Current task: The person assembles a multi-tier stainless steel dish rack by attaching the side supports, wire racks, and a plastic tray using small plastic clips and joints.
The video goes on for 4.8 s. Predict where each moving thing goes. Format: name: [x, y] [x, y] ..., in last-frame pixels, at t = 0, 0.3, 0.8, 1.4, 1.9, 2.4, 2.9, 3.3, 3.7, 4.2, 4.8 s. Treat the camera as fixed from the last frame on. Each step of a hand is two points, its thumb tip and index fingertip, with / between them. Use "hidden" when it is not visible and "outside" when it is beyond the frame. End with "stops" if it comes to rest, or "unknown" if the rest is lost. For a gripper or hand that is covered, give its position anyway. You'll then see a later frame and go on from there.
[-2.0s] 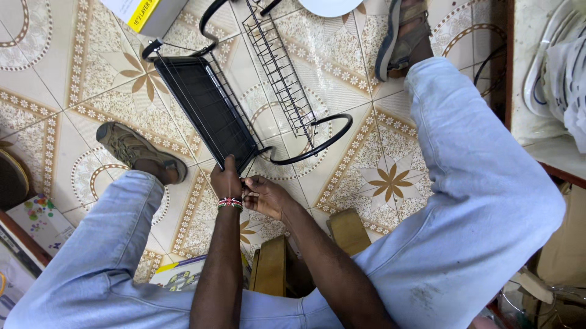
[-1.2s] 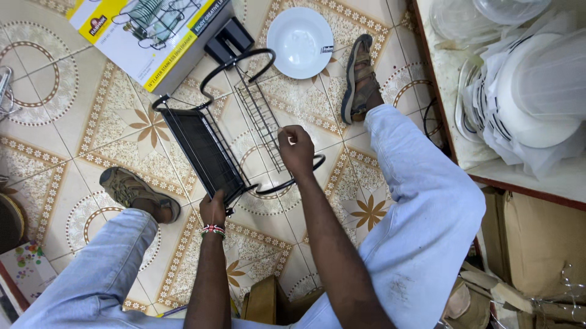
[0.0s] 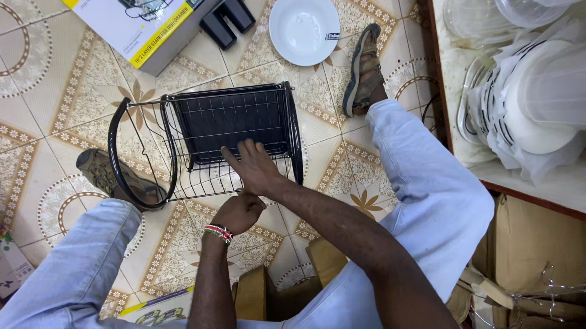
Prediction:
black plastic cutlery holder: [226, 22] [226, 22] [231, 24] [268, 8] [324, 128] [316, 122] [295, 127] [301, 124] [295, 125] [307, 140] [308, 139]
left hand: [257, 204]/[263, 208] [235, 185]/[246, 184] [231, 161]/[240, 156] [241, 164]/[246, 157] [258, 163]/[262, 157] [279, 163]/[283, 147] [281, 164]/[284, 147] [282, 164]/[285, 148] stops
right hand: [241, 193]/[222, 148] [234, 173]/[237, 168] [245, 28]/outside [276, 9]/outside [327, 127]/[323, 94] [317, 123]/[309, 92] [303, 120]/[294, 102] [315, 97]/[305, 95] [302, 107]/[298, 101] [315, 123]/[314, 113] [314, 123]/[317, 116]

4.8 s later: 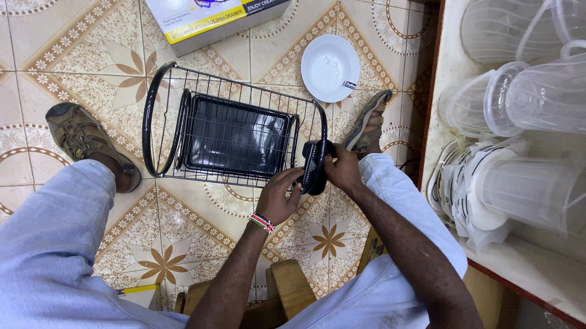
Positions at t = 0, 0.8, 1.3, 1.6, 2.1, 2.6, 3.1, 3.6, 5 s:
small wire cup holder: hidden outside outside outside [229, 87] [243, 245] [118, 233] outside [149, 110]
left hand: [297, 185]/[305, 172] [299, 186]/[307, 174] [294, 177]/[302, 169] [275, 163]/[285, 156] [182, 196]/[85, 159] [206, 288]/[224, 279] [78, 246]/[81, 223] outside [129, 103]/[130, 99]
right hand: [327, 154]/[328, 148] [331, 148]/[330, 144] outside outside [294, 79]/[289, 78] [259, 217]/[261, 221] [269, 182]/[264, 172] [262, 201]/[259, 185] [262, 206]/[260, 186]

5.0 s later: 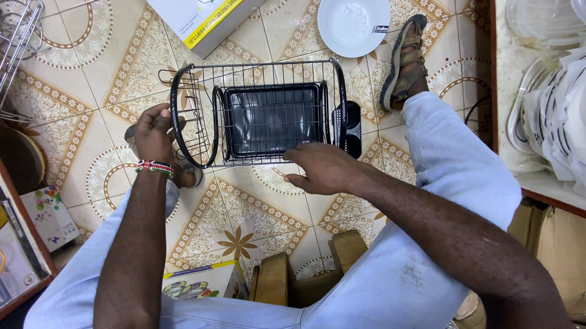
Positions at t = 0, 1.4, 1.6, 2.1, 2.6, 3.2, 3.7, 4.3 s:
black plastic cutlery holder: [349, 129] [349, 129] [349, 129] [349, 129] [345, 120] [373, 95] outside outside
small wire cup holder: [188, 111] [200, 116] [203, 118] [195, 128] [191, 128] [190, 121] [181, 119] outside
left hand: [167, 110]/[167, 106] [168, 107]/[170, 107] [186, 109]/[186, 113] [176, 115]/[178, 121] [170, 120]/[167, 124] [197, 130]/[198, 134] [174, 139]/[188, 139] [135, 9]/[139, 17]
right hand: [287, 176]/[285, 158] [325, 111]/[345, 97] [328, 113]/[337, 113] [325, 101]/[325, 102] [351, 76]/[360, 76] [381, 72]/[386, 75] outside outside

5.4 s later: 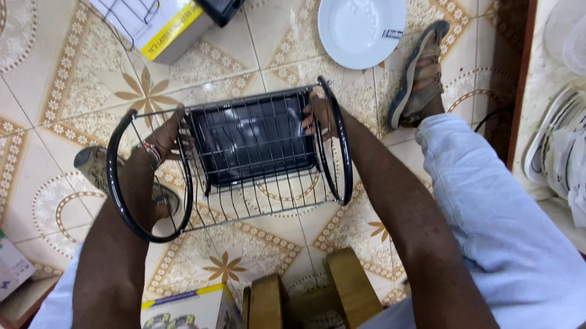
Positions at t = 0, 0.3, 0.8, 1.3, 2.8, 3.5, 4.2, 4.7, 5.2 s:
black wire dish rack with drip tray: [245, 154] [253, 177] outside [239, 193] [240, 178] [246, 190] [225, 230] [225, 244] [225, 257]
small clear plastic clip: hidden hidden hidden hidden hidden [377, 34] [374, 2] [138, 212] [113, 207]
left hand: [180, 103]/[187, 122] [133, 98]/[173, 122] [7, 281]/[69, 203] [140, 205]/[140, 187] [159, 231]/[161, 222] [166, 241]/[171, 247] [143, 230]/[135, 204] [154, 210]/[144, 186] [86, 220]/[142, 202]
right hand: [315, 92]/[305, 111] [331, 81]/[316, 108] [438, 170]/[370, 133] [326, 163]/[328, 176] [373, 38]/[376, 29] [375, 37]/[376, 29] outside [139, 213]/[153, 209] [111, 211]/[129, 194]

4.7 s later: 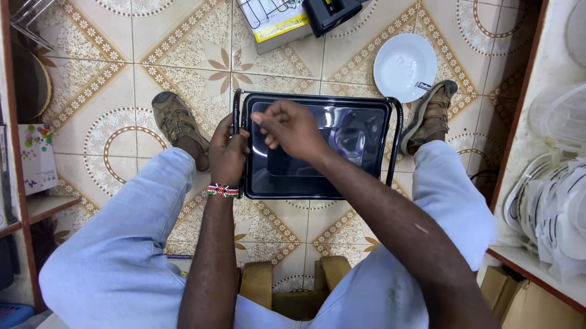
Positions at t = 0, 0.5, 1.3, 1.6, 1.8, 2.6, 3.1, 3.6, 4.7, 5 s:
black wire dish rack with drip tray: [316, 148] [317, 150] [318, 148] [319, 147] [317, 147] [316, 143] [316, 141] [316, 141] [276, 180] [262, 187]
small clear plastic clip: [255, 117] [233, 112] [239, 116] [236, 115] [238, 116] [238, 114] [235, 110] [237, 111] [235, 120] [235, 120]
left hand: [241, 135]/[240, 117] [214, 113]/[240, 123] [227, 112]/[245, 128] [223, 110]/[244, 132] [228, 112]/[242, 125] [226, 109]/[243, 126] [221, 98]/[246, 117] [224, 102]/[247, 115] [217, 168]/[220, 182] [204, 220]/[198, 203]
right hand: [258, 116]/[262, 121] [232, 113]/[243, 109] [240, 118]/[241, 124] [237, 117]/[238, 121] [239, 117]/[238, 118] [240, 114]/[236, 115] [238, 111]/[233, 113] [237, 113]/[236, 115] [409, 80]/[417, 78] [411, 80]/[417, 83]

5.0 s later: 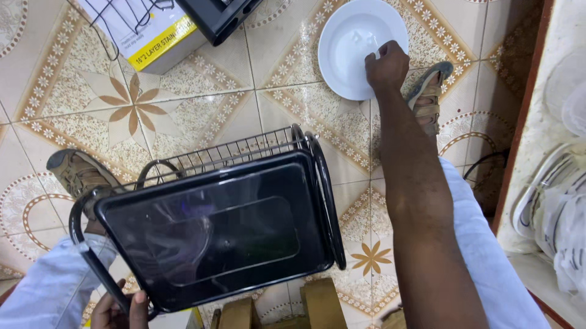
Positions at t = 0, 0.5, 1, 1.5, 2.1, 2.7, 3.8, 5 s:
black wire dish rack with drip tray: [212, 228] [215, 213] [219, 209] [216, 214] [211, 222] [203, 238] [204, 233] [190, 232]
small clear plastic clip: [376, 55] [275, 176] outside outside outside [103, 327] [101, 327] outside
left hand: [141, 296]/[128, 279] [137, 292]/[121, 278] [145, 282]/[132, 265] [113, 287]/[136, 274] [102, 295]/[133, 302] [100, 304]/[127, 320] [95, 302]/[121, 311] [308, 214]/[298, 192]
right hand: [371, 55]/[379, 58] [279, 144]/[298, 126] [128, 308]/[118, 302] [111, 322]/[102, 315] [113, 305]/[122, 285] [130, 293]/[125, 287] [126, 290]/[124, 293] [315, 233]/[320, 218]

